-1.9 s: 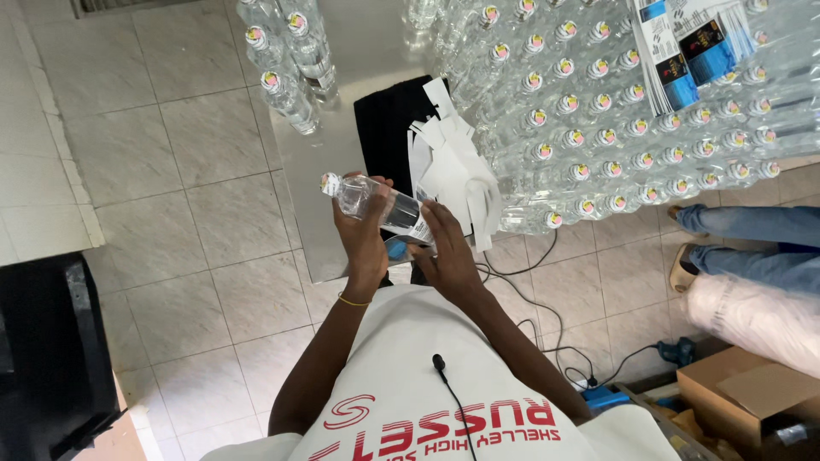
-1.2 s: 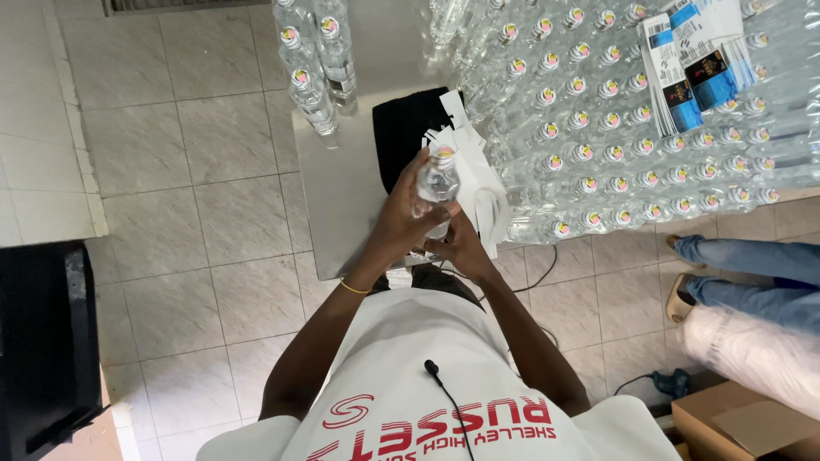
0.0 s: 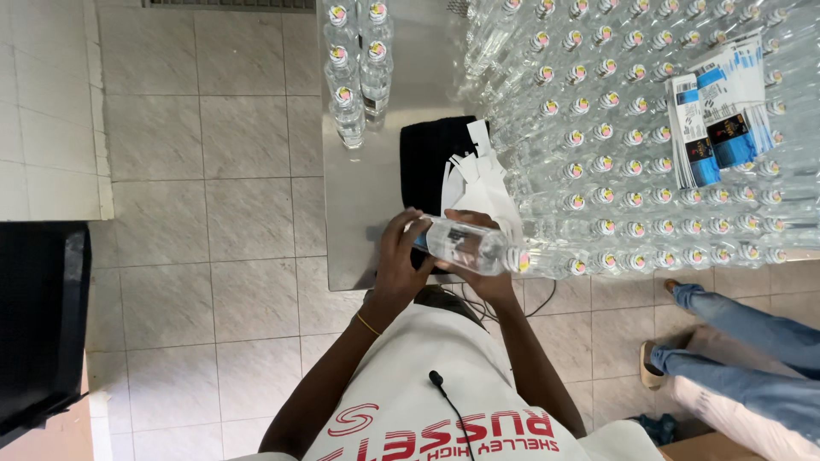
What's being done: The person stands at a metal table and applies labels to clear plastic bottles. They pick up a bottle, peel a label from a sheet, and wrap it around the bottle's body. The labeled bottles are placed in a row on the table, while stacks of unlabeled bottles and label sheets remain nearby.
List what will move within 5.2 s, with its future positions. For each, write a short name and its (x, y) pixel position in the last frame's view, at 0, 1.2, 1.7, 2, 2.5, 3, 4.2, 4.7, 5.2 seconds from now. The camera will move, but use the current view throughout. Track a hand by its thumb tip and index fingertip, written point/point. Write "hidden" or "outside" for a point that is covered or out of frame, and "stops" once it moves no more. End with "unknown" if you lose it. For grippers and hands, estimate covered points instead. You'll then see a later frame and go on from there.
clear plastic bottle: (466, 246) (382, 120) stops
clear plastic bottle: hidden hidden hidden hidden (555, 242) (507, 238) (483, 208) stops
blue, black and white label: hidden hidden hidden hidden (708, 116) (706, 115) (511, 227) (481, 244) (503, 248)
left hand: (446, 254)/(423, 216) (436, 315)/(457, 204) (531, 292)/(570, 226) (609, 342)/(630, 238) (557, 264)/(566, 232) (534, 261)/(509, 233) (473, 212)/(476, 204) (458, 231)/(459, 225) (481, 240)/(483, 231)
right hand: (433, 265)/(459, 222) (464, 214)/(433, 181) (626, 294)/(639, 196) (680, 227)/(708, 175) (684, 162)/(693, 148) (693, 149)/(696, 144) (495, 240)/(516, 217) (470, 250)/(478, 234) (500, 234)/(500, 230)

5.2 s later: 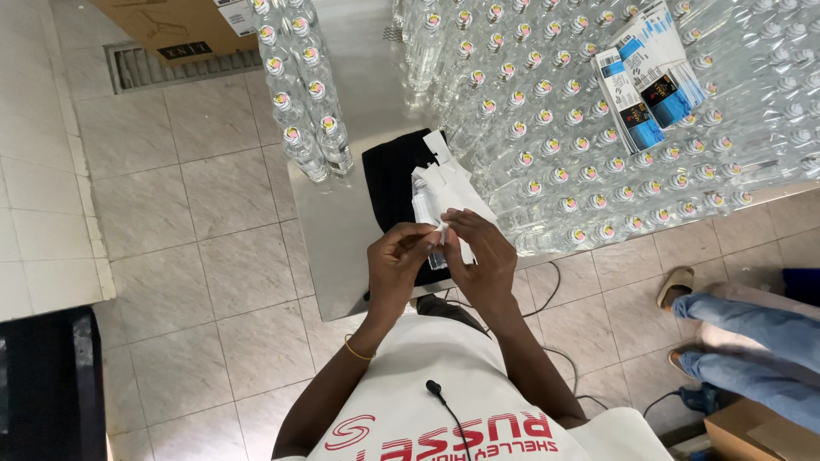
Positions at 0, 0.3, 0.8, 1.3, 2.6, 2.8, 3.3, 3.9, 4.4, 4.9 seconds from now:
blue, black and white label: (448, 239) (437, 219) (453, 236) (461, 233) (421, 244) (438, 234) (437, 246) (436, 249) (436, 249) (440, 244)
white backing paper strip: hidden hidden hidden (442, 240) (471, 213) stops
left hand: (433, 237)/(433, 229) (396, 214)/(395, 211) (438, 219)/(430, 202) (458, 241)/(456, 223) (406, 241)/(402, 242) (416, 242)/(416, 247) (419, 254)/(415, 252) (418, 260)/(413, 256) (418, 259)/(413, 256) (425, 253)/(424, 254)
right hand: (445, 228)/(444, 224) (473, 239)/(470, 247) (465, 229)/(461, 224) (467, 232)/(463, 222) (474, 263)/(464, 253) (505, 232)/(482, 222) (453, 243)/(458, 256) (452, 245)/(457, 259) (452, 247)/(456, 259) (440, 252)/(466, 235)

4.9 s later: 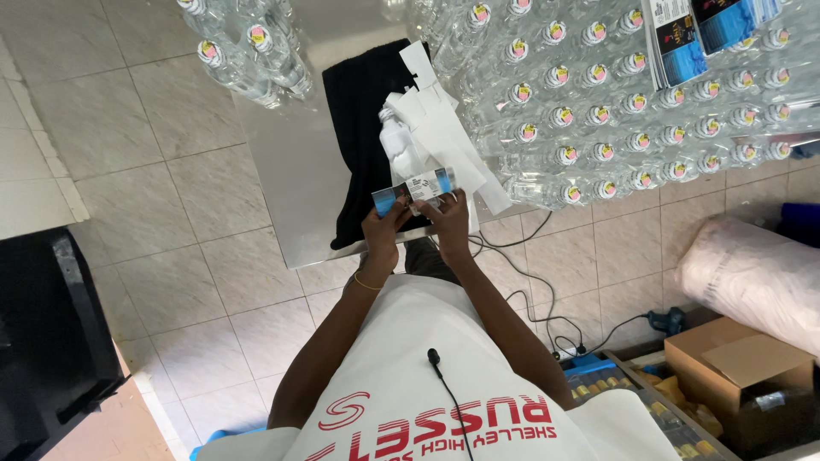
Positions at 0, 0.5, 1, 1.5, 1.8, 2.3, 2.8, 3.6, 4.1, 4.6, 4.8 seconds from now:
clear plastic bottle: (409, 161) (345, 193) (367, 194) (374, 229) (336, 208) (254, 124) (251, 111) (263, 112) stops
clear plastic bottle: hidden hidden hidden hidden hidden hidden hidden (606, 144) (476, 164) (463, 208) (463, 208)
blue, black and white label: (414, 191) (393, 202) (380, 221) (349, 231) (321, 210) hidden hidden hidden hidden hidden hidden
blue, black and white label: hidden hidden hidden hidden hidden (670, 7) (670, 7) (670, 7) (678, 4) (473, 128) (440, 154)
left hand: (399, 198)/(399, 198) (342, 170)/(324, 157) (378, 211)/(342, 159) (363, 240)/(330, 204) (352, 223)/(310, 182) (279, 204)/(243, 179) (276, 154)/(236, 129) (517, 157)/(508, 121) (410, 146)/(379, 127) (411, 135)/(411, 113) (393, 137)/(386, 118)
right hand: (413, 202)/(446, 179) (393, 227)/(430, 177) (373, 238)/(378, 183) (338, 250)/(350, 198) (318, 231)/(332, 187) (251, 144)/(266, 105) (255, 138)/(262, 92) (682, 76)/(703, 57) (696, 53)/(699, 39) (520, 170)/(518, 151) (490, 190)/(488, 169)

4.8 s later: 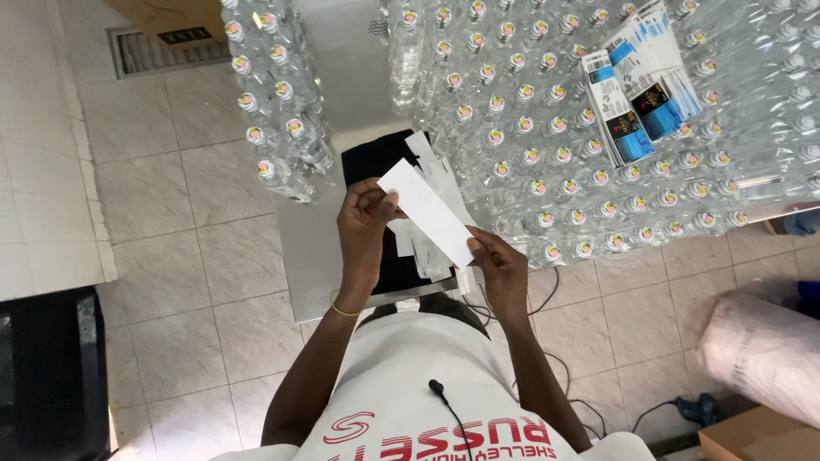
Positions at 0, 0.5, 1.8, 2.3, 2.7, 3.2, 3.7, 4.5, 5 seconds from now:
blue, black and white label: (429, 213) (421, 245) (463, 221) (435, 240) (428, 258) (440, 265) (446, 262) (441, 242) (444, 258)
left hand: (389, 197)/(385, 183) (399, 246)/(406, 239) (429, 263)/(423, 243) (419, 247)/(426, 240) (415, 255)/(409, 241) (433, 254)/(436, 236) (439, 251)/(450, 233) (439, 239)/(423, 202) (434, 258)/(438, 234)
right hand: (472, 242)/(470, 225) (407, 250)/(415, 227) (511, 198)/(528, 189) (422, 258)/(426, 229) (418, 265)/(421, 243) (442, 253)/(444, 244) (452, 251)/(455, 242) (464, 247)/(461, 235) (456, 250)/(457, 241)

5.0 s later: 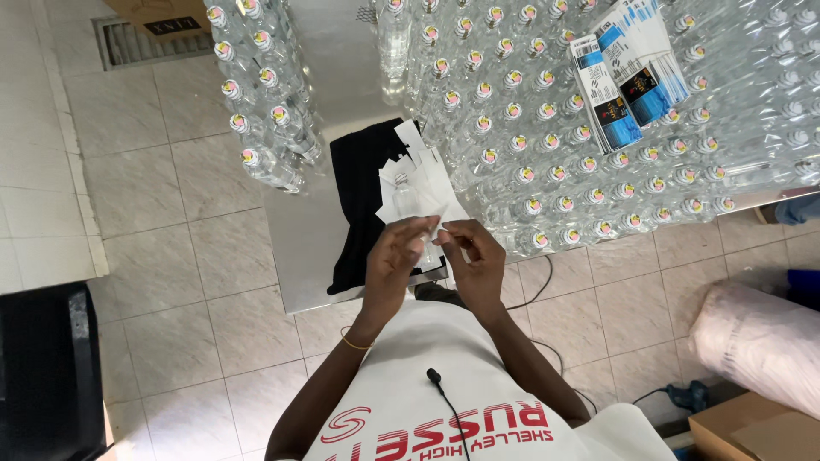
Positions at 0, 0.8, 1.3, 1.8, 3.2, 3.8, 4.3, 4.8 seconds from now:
clear plastic bottle: (409, 207) (409, 207) (409, 207) (409, 207) (409, 207) (409, 207) (421, 210) (425, 215)
blue, black and white label: (430, 243) (516, 245) (428, 235) (415, 252) (414, 240) (434, 225) (434, 214) (401, 231)
white backing paper strip: (424, 241) (415, 193) (394, 196) stops
left hand: (420, 242)/(424, 219) (388, 160)/(394, 164) (394, 211)/(417, 227) (389, 241)/(399, 233) (400, 238)/(397, 249) (390, 242)/(389, 239) (402, 224)/(424, 225) (392, 232)/(393, 236)
right hand: (443, 234)/(443, 226) (556, 262)/(555, 254) (435, 268)/(429, 260) (432, 288)/(423, 287) (434, 242)/(433, 243) (437, 240)/(435, 239) (442, 236)/(434, 237) (422, 273)/(415, 262)

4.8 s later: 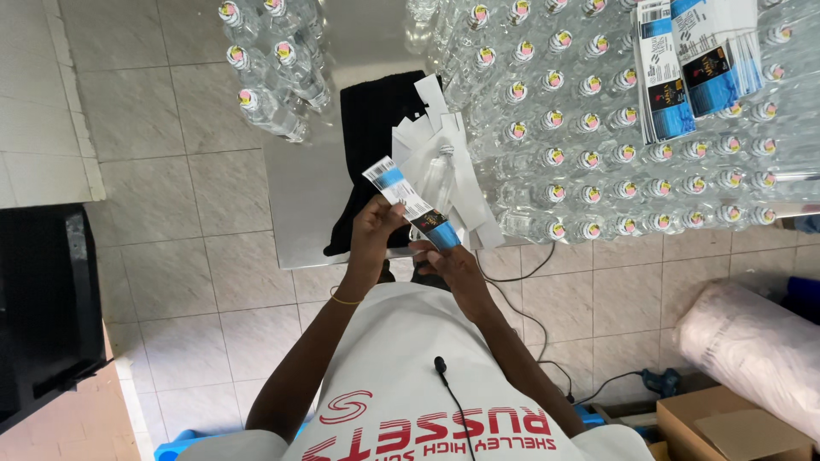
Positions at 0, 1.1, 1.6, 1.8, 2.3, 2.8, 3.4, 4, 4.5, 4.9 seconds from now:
clear plastic bottle: (436, 187) (436, 187) (436, 187) (436, 187) (436, 187) (436, 187) (436, 187) (425, 180) (406, 171) (365, 195)
blue, black and white label: (413, 205) (437, 216) (429, 220) (428, 222) (428, 222) (427, 224) (428, 222) (423, 215) (425, 217) (409, 227)
left hand: (402, 204)/(403, 208) (413, 214)/(417, 225) (408, 216)/(401, 205) (409, 218)/(401, 206) (407, 222)/(399, 209) (407, 221)/(400, 210) (411, 217)/(410, 219) (399, 212)/(400, 219) (340, 199)/(358, 186) (373, 175)/(351, 138)
right hand: (429, 253)/(423, 239) (460, 221)/(459, 227) (452, 225)/(451, 229) (450, 227)/(450, 230) (449, 227)/(449, 231) (447, 227)/(448, 232) (444, 228)/(444, 231) (427, 219)/(451, 201) (427, 230)/(447, 180) (408, 246)/(450, 184)

